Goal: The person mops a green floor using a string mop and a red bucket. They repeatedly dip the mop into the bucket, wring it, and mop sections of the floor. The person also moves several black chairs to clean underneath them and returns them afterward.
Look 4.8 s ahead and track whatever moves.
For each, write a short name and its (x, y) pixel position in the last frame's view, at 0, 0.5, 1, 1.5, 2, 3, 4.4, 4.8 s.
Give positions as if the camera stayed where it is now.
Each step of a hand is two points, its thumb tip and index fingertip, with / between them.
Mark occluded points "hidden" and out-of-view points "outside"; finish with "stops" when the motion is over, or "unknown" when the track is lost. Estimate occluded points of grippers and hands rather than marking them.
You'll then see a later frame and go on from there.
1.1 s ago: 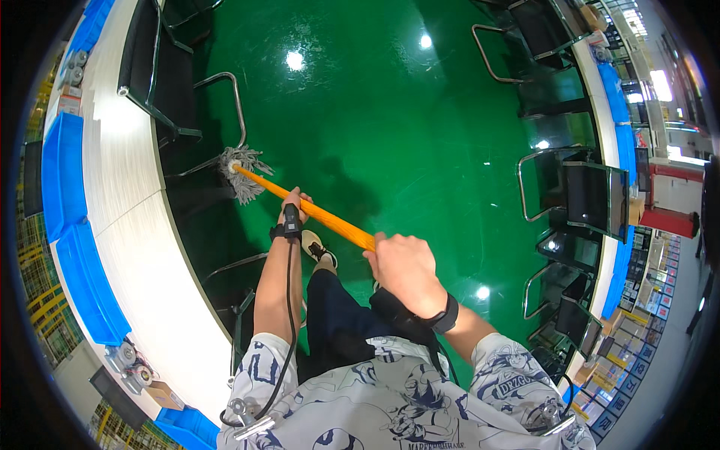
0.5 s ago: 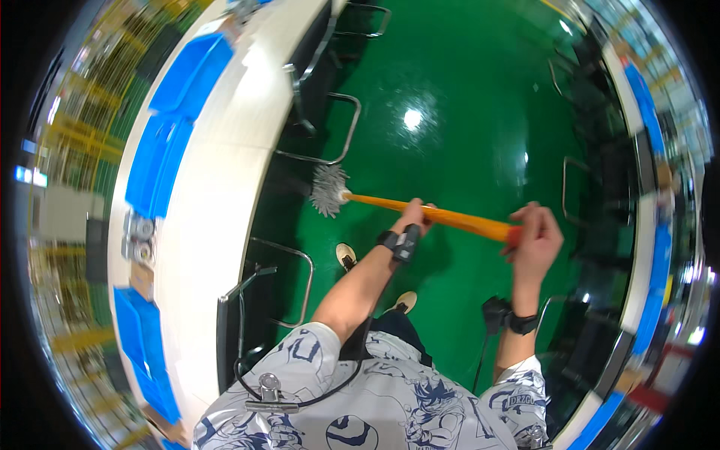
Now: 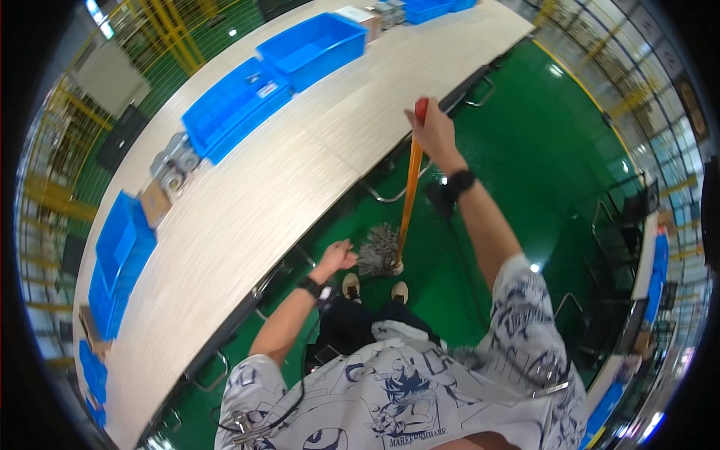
string mop with orange handle: (408, 202) (395, 186) (395, 186) (395, 186) (395, 186) (391, 207) (354, 220) (385, 227)
black chair with chrome frame: (273, 287) (273, 287) (254, 305) (285, 316) (312, 359) (379, 387) stops
left hand: (345, 239)/(351, 249) (220, 409)/(228, 405) (193, 352)/(191, 356) (259, 402)/(256, 405) outside outside (333, 275)/(331, 285) (366, 259)/(385, 254)
right hand: (407, 113)/(424, 106) (312, 233)/(310, 215) (257, 302)/(263, 287) (319, 329)/(317, 308) (353, 377)/(338, 360) (379, 273)/(378, 249) (272, 208)/(295, 211) (420, 299)/(424, 291)

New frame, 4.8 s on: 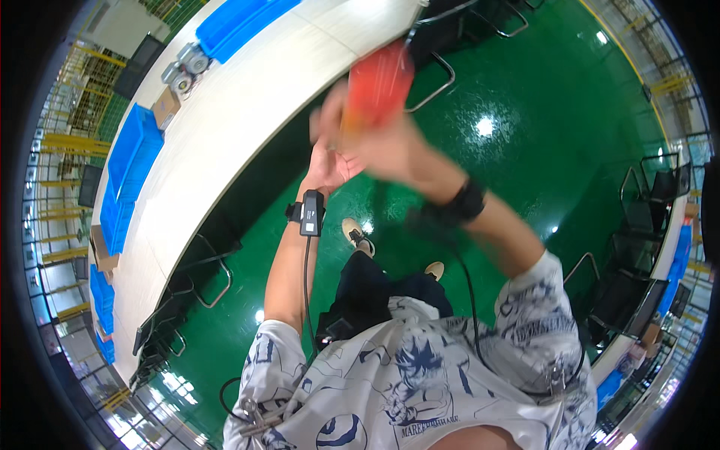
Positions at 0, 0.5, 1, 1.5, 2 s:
string mop with orange handle: (362, 112) (412, 227) (334, 142) (368, 164) (417, 212)
left hand: (321, 134)/(350, 135) (414, 248)/(413, 253) (334, 146)/(333, 153) (361, 166)/(362, 178) (470, 255)/(468, 263)
right hand: (321, 144)/(329, 136) (462, 320)/(461, 322) (348, 201)/(349, 208) (401, 252)/(394, 250) (532, 345)/(546, 337)

